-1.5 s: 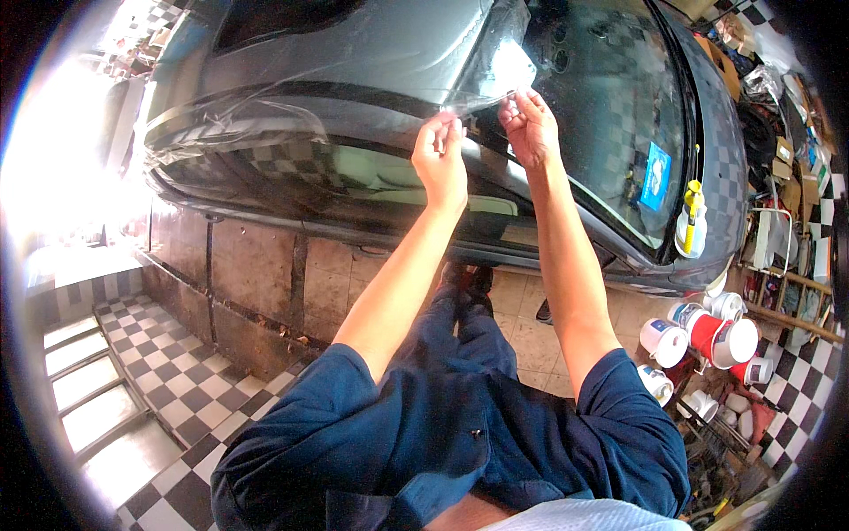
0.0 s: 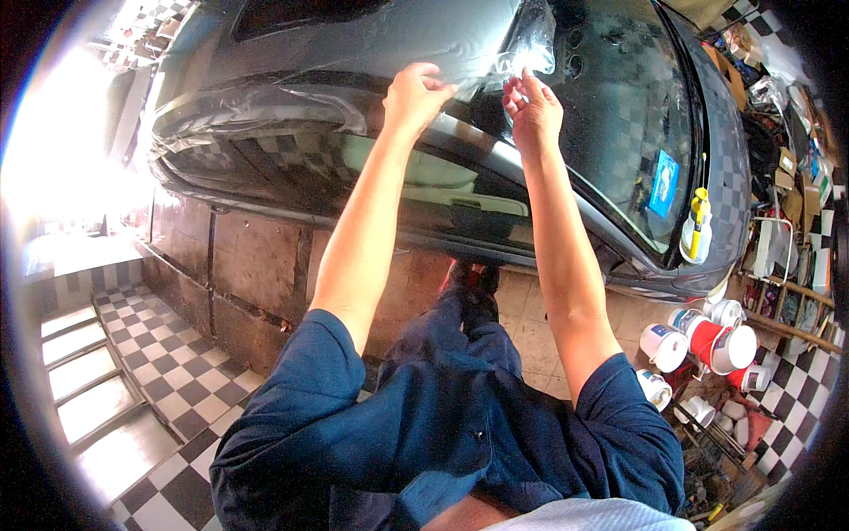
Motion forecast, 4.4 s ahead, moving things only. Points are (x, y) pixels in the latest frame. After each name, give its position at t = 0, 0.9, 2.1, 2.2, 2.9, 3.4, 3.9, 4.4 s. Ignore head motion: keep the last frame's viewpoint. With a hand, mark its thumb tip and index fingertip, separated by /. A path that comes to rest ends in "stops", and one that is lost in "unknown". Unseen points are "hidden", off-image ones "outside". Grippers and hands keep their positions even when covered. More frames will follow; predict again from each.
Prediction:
clear plastic film sheet: (365, 56) (365, 45) (358, 53) (358, 54) (362, 47) (378, 41) (380, 40) (373, 36)
left hand: (450, 87)/(431, 69) (483, 107)/(484, 103) (476, 103)/(482, 96) (476, 100)/(483, 92) (515, 103)/(498, 97) (509, 103)/(494, 99) (512, 129)/(501, 129) (532, 151)/(533, 145)
right hand: (527, 72)/(525, 77) (497, 104)/(509, 103) (516, 124)/(525, 127) (516, 125)/(527, 127) (500, 125)/(527, 116) (498, 115)/(507, 122) (535, 142)/(546, 143) (548, 167)/(555, 166)

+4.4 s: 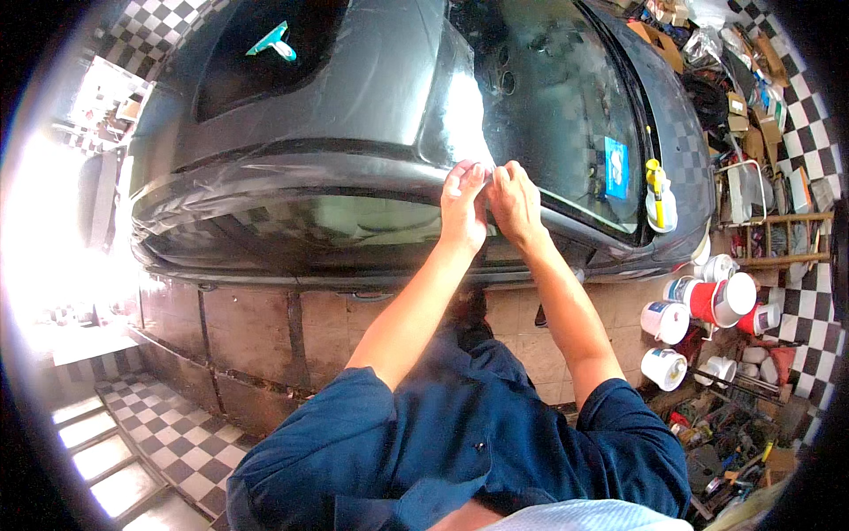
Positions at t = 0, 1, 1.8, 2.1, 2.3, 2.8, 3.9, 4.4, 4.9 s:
clear plastic film sheet: (316, 104) (323, 88) (330, 92) (331, 90) (330, 92) (332, 95) (325, 100) (307, 103) (295, 99)
left hand: (474, 173)/(475, 168) (478, 177)/(477, 176) (490, 197)/(488, 196) (495, 202)/(494, 200) (497, 205)/(498, 202) (495, 200)/(498, 198) (494, 192)/(496, 194) (487, 178)/(488, 177) (367, 187)/(376, 189)
right hand: (494, 184)/(499, 181) (495, 113)/(484, 117) outside outside outside outside (479, 42)/(490, 51) (490, 152)/(496, 163) (487, 155)/(487, 163)

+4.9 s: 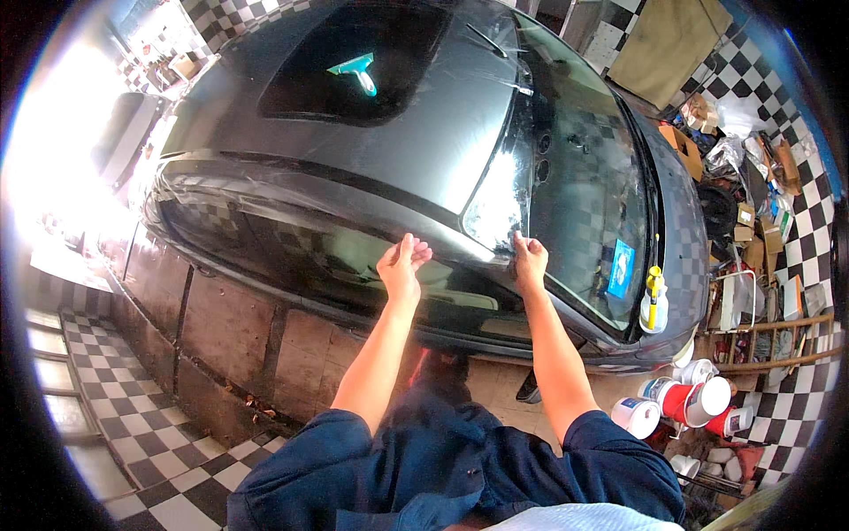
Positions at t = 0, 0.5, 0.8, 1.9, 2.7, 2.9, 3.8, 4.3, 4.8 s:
clear plastic film sheet: (365, 133) (362, 134) (361, 138) (361, 137) (387, 135) (379, 140) (382, 150) (372, 146) (366, 161)
left hand: (408, 237)/(414, 241) (407, 240)/(415, 244) (409, 240)/(416, 246) (405, 244)/(410, 248) (362, 242)/(368, 253) (353, 258)/(352, 266) (360, 259)/(360, 269) (382, 243)/(383, 253) (387, 228)/(393, 231)
right hand: (517, 237)/(514, 244) (515, 236)/(515, 248) (514, 241)/(518, 250) (528, 169)/(537, 177) (532, 81)/(547, 81) (530, 68)/(542, 73) (531, 72)/(538, 78) (530, 144)/(534, 125) (526, 255)/(539, 234)

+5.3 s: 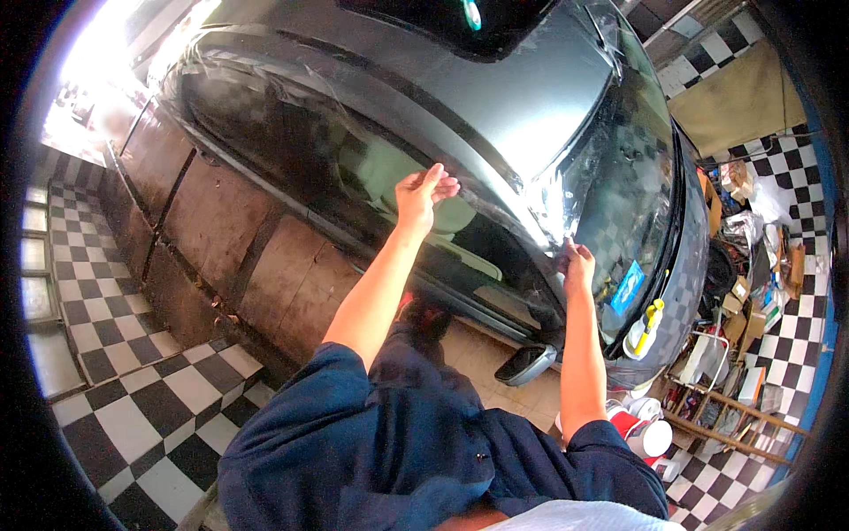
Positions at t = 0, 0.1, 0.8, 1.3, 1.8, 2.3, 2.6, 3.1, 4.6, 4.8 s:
clear plastic film sheet: (438, 80) (436, 78) (440, 77) (410, 56) stops
teal and green squeegee: (471, 11) (471, 11) (471, 11) outside (334, 3) (531, 122) (360, 12) (557, 161) (531, 71) (569, 89)
left hand: (438, 165)/(443, 173) (438, 167)/(442, 173) (333, 113)/(321, 110) (302, 56)/(286, 46) unknown
right hand: (569, 236)/(567, 247) (563, 238)/(564, 248) (582, 242)/(589, 249) (463, 2)/outside outside (579, 129)/(554, 118) (401, 6)/(383, 1) (588, 155)/(566, 150) (559, 84)/(547, 75) (587, 85)/(576, 79)

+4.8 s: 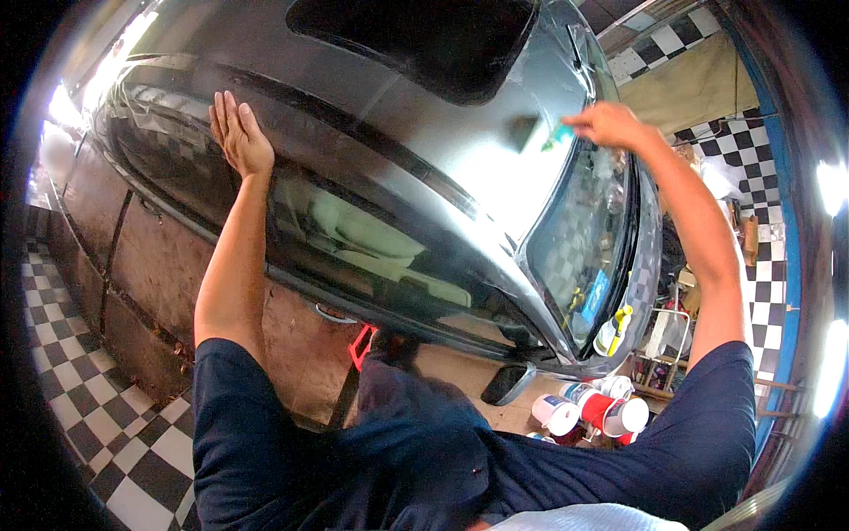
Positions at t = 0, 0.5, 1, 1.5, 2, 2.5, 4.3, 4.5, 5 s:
teal and green squeegee: (557, 135) (498, 59) (490, 48) (512, 64) (443, 52) outside (450, 110) (578, 240) (512, 185)
left hand: (241, 108)/(225, 91) (234, 112)/(221, 95) (232, 112)/(218, 95) (232, 112)/(218, 94) (235, 110)/(220, 93) (241, 112)/(225, 95) (232, 106)/(219, 88) (245, 99)/(219, 86) (390, 93)/(381, 72)
right hand: (570, 124)/(557, 115) (521, 60)/(503, 51) (512, 45)/(495, 35) (545, 79)/(528, 66) (476, 56)/(451, 42) outside (482, 122)/(473, 110) (582, 244)/(570, 229) (518, 198)/(494, 179)

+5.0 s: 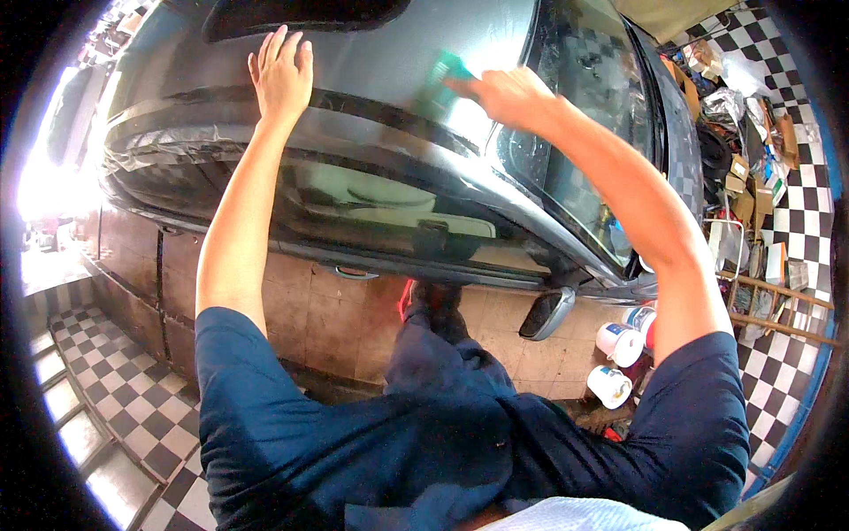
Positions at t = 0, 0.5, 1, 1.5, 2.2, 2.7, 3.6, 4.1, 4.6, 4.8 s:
teal and green squeegee: (451, 80) outside (569, 30) (595, 55) (566, 33) (496, 3) (435, 6) outside outside outside
left hand: (308, 45)/(297, 32) (309, 52)/(300, 38) (324, 51)/(315, 38) (318, 56)/(311, 43) (315, 58)/(309, 43) (309, 66)/(304, 52) (310, 66)/(302, 50) (314, 67)/(306, 51) stops
right hand: (477, 96)/(447, 85) outside (579, 30)/(568, 23) (593, 48)/(586, 39) (570, 30)/(558, 12) outside outside outside outside outside

